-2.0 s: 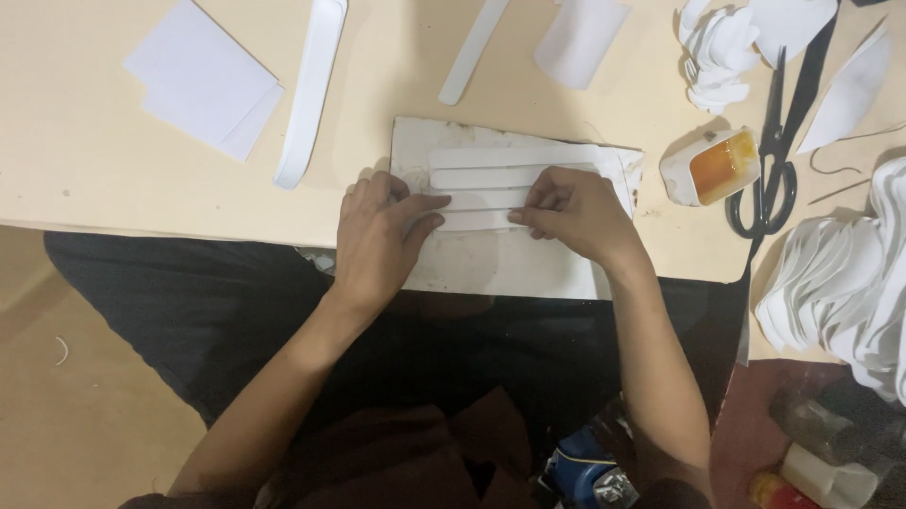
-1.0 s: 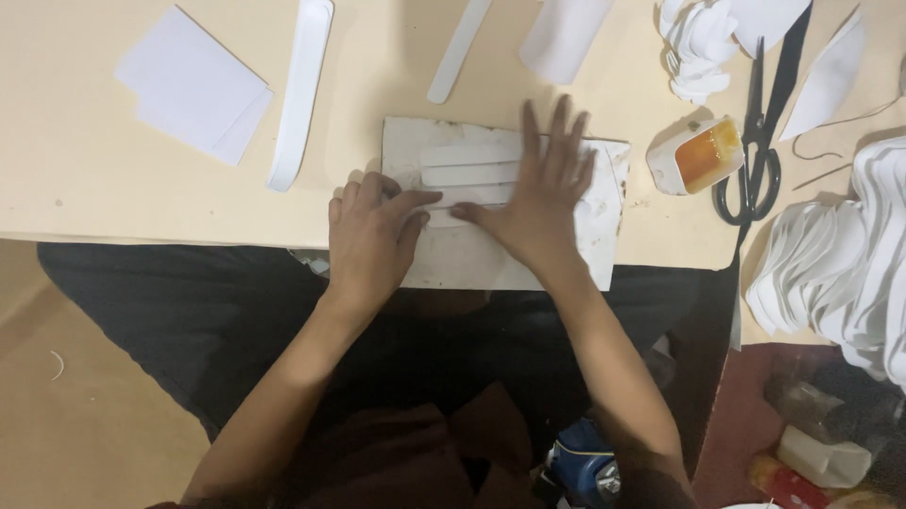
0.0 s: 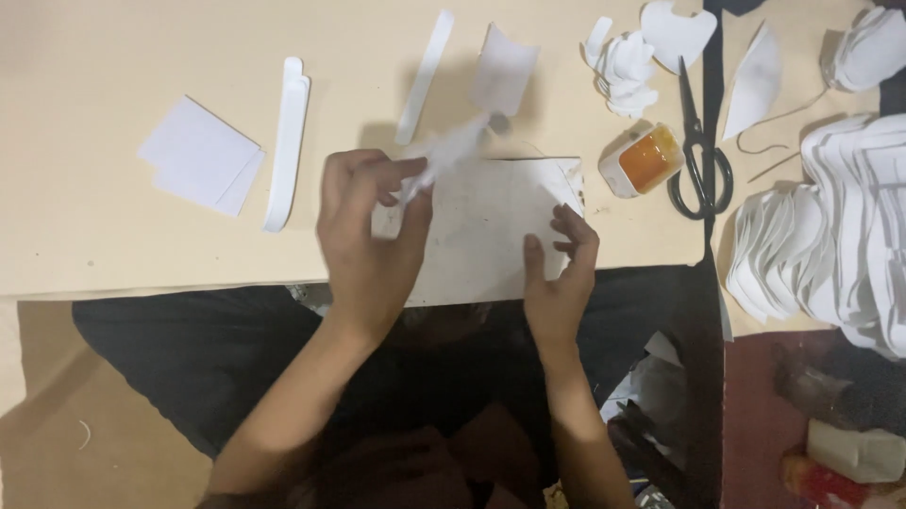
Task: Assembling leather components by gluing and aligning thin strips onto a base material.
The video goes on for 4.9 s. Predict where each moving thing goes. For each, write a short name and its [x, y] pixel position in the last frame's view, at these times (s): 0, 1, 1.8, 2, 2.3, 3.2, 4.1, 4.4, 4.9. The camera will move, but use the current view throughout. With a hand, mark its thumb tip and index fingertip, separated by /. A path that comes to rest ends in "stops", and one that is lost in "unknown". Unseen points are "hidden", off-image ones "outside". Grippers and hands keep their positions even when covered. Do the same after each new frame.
panel of four white strips: [450, 151] [433, 230] [432, 233] [435, 235] [434, 246] stops
curled white backing sheet: [503, 71] [503, 71] [515, 271] [541, 295] [509, 311] [431, 304] [401, 336] [432, 372] [439, 293]
left hand: [417, 182]/[422, 165] [466, 280]/[461, 230] [443, 302]/[444, 257] [401, 316]/[452, 287] [430, 341]/[447, 302] [397, 328]/[399, 322] [357, 355]/[350, 351] [424, 391]/[423, 384] [408, 300]/[395, 288]
right hand: [527, 237]/[564, 208] [509, 179]/[529, 144] [538, 288]/[540, 266] [556, 306]/[554, 291] [520, 317]/[513, 296] [464, 349]/[483, 267] [527, 299]/[528, 267] [594, 317]/[644, 279] [513, 277]/[479, 281]

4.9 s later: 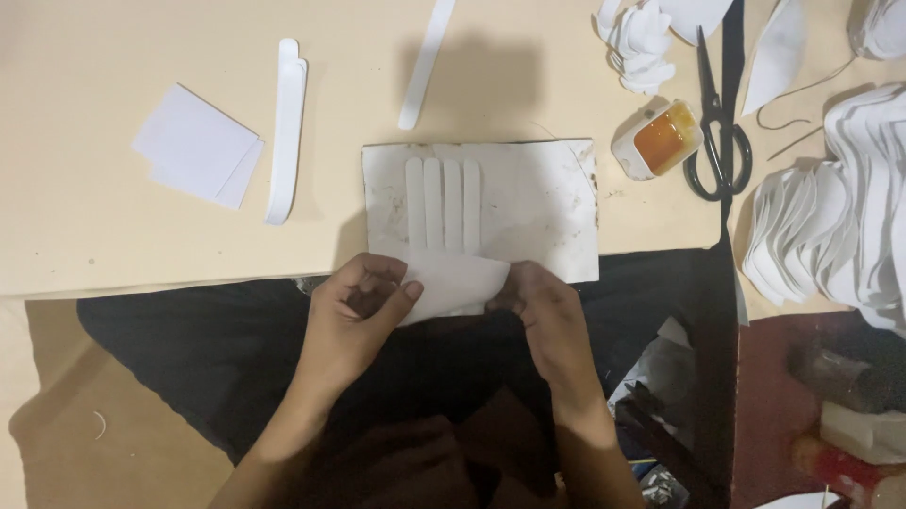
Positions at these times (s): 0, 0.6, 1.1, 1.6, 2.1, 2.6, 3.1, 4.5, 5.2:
panel of four white strips: [444, 233] [444, 233] [444, 233] [444, 233] [443, 234] [444, 240] [443, 238] [464, 211] [458, 210]
curled white backing sheet: [450, 284] [442, 202] [438, 181] [441, 181] [444, 187] [443, 191] [447, 193] hidden hidden
left hand: [418, 293]/[405, 281] [405, 193]/[397, 195] [405, 171]/[395, 177] [406, 175]/[385, 174] [484, 227]/[474, 173] [469, 207]/[484, 167] [439, 200]/[431, 151] [419, 312]/[443, 295] [310, 310]/[329, 300]
right hand: [527, 267]/[491, 271] [474, 200]/[493, 171] [467, 178]/[490, 153] [469, 177]/[493, 152] [479, 187]/[499, 158] [464, 252]/[497, 203] [433, 280]/[478, 208] [580, 234]/[587, 199] [380, 186]/[445, 100]

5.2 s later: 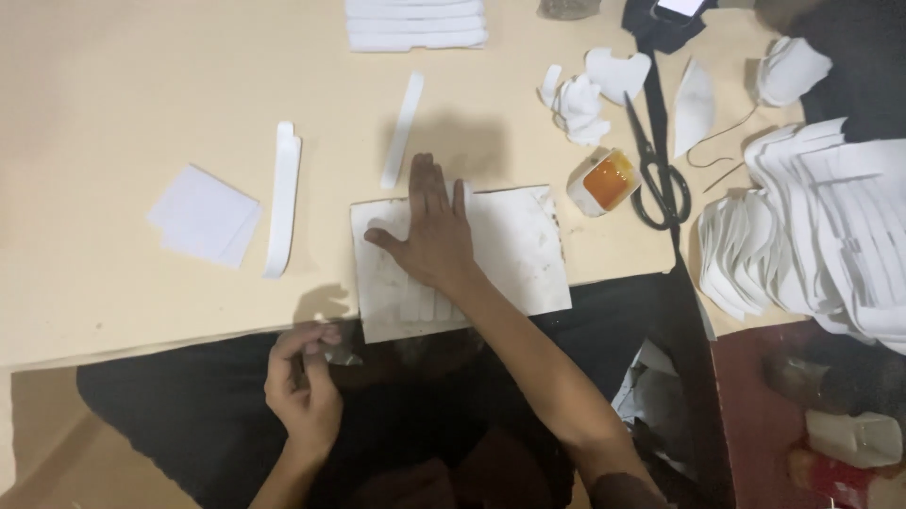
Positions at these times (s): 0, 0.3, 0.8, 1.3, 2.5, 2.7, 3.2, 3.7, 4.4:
left hand: [306, 343]/[323, 334] [353, 322]/[359, 303] [321, 334]/[330, 317] [321, 323]/[321, 306] [342, 231]/[360, 225] [340, 241]/[366, 213] [375, 231]/[387, 214] [341, 251]/[368, 238] [323, 205]/[384, 190]
right hand: [366, 234]/[418, 159] [365, 229]/[408, 162] [352, 264]/[390, 163] [367, 321]/[394, 236] [502, 276]/[538, 215] [521, 256]/[566, 190] [525, 225]/[555, 165] [491, 256]/[542, 175] [487, 256]/[544, 188]

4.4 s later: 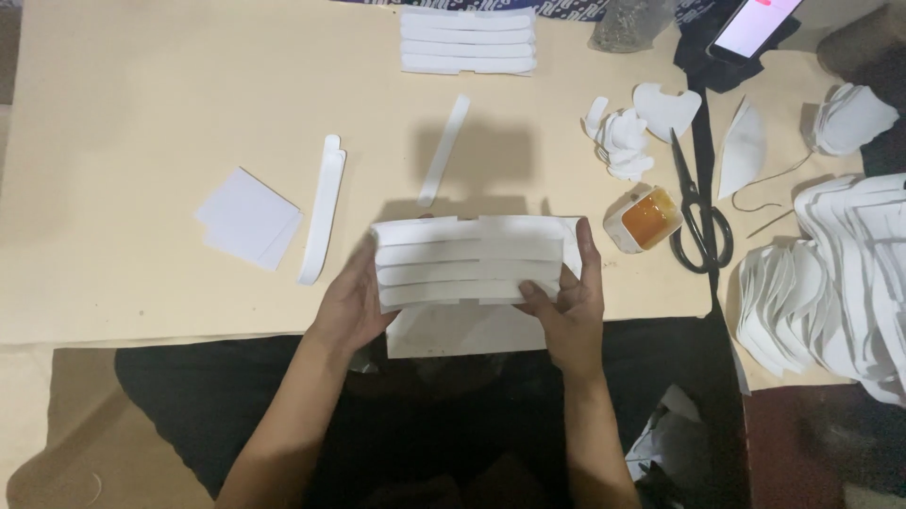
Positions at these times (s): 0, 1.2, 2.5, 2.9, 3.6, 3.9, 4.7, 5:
panel of four white strips: [470, 262] [469, 39] stops
single white strip: [444, 150] [444, 150] [481, 281] [480, 250] [471, 177] stops
stack of white strips: [324, 209] [324, 209] [324, 209] [324, 209] [327, 196] [325, 198] [316, 156] [316, 151]
left hand: [368, 224]/[429, 214] [435, 145]/[419, 130] [427, 251]/[439, 242] [401, 238]/[409, 226] [334, 203]/[324, 186] [349, 206]/[312, 186] [320, 155]/[309, 142] [381, 145]/[366, 131]
right hand: [523, 288]/[587, 224] [513, 169]/[532, 132] [528, 314]/[561, 247] [527, 258]/[548, 216] [516, 188]/[538, 142] [522, 192]/[542, 144] [557, 281]/[581, 249] [565, 288]/[587, 257]

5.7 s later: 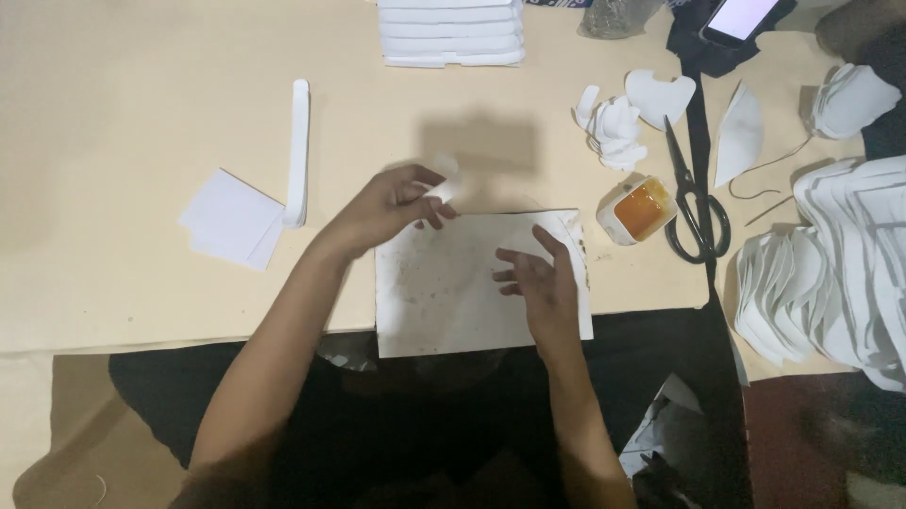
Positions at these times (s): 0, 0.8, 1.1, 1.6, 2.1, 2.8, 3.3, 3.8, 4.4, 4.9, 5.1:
single white strip: [444, 180] [456, 247] [444, 238] [442, 233] stops
stack of white rectangular sheets: [232, 219] [232, 219] [232, 219] [232, 219] [232, 219] [232, 219] [226, 223] [203, 214] stops
left hand: [444, 205]/[443, 186] [377, 232]/[383, 231] [390, 256]/[381, 232] [382, 241]/[378, 227] [370, 244]/[350, 220] [345, 233]/[347, 227] [233, 208]/[191, 189] [252, 236]/[163, 176] [335, 227]/[336, 243] [404, 270]/[402, 257] [452, 317]/[455, 312]
right hand: [521, 253]/[536, 226] [496, 249]/[531, 210] [485, 237]/[512, 201] [496, 235]/[518, 201] [493, 233]/[514, 192] [497, 229]/[521, 190] [549, 247]/[570, 221] [571, 306]/[587, 282] [578, 292]/[575, 298] [527, 307]/[525, 319] [484, 328]/[490, 330]

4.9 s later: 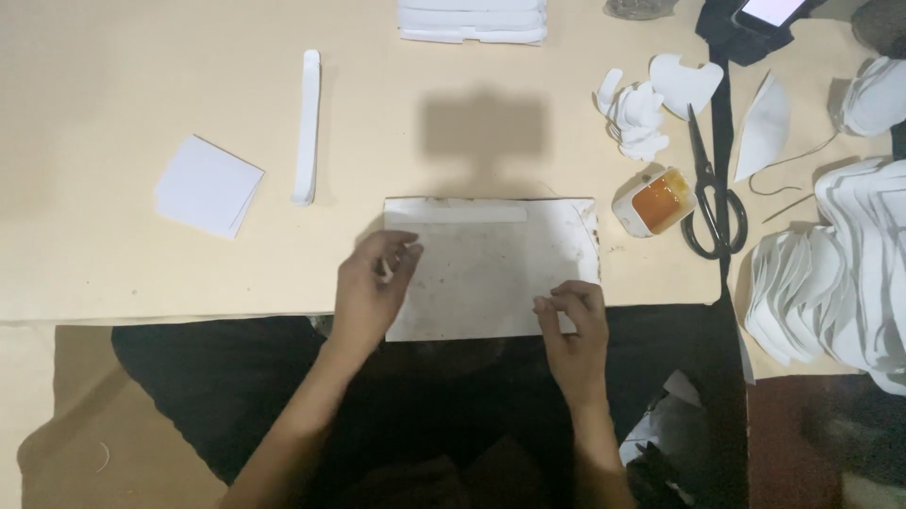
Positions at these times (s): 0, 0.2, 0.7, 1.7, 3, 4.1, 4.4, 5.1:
left hand: [418, 253]/[416, 239] [466, 303]/[468, 298] [446, 299]/[443, 301] [455, 334]/[472, 323] [469, 341]/[433, 368] [432, 308]/[418, 345] [462, 338]/[460, 305] [430, 304]/[440, 309]
right hand: [541, 296]/[539, 308] [497, 315]/[503, 317] [492, 319]/[494, 325] [557, 344]/[468, 331] [475, 346]/[483, 350] [478, 342]/[476, 340] [490, 341]/[468, 323] [451, 385]/[438, 322]

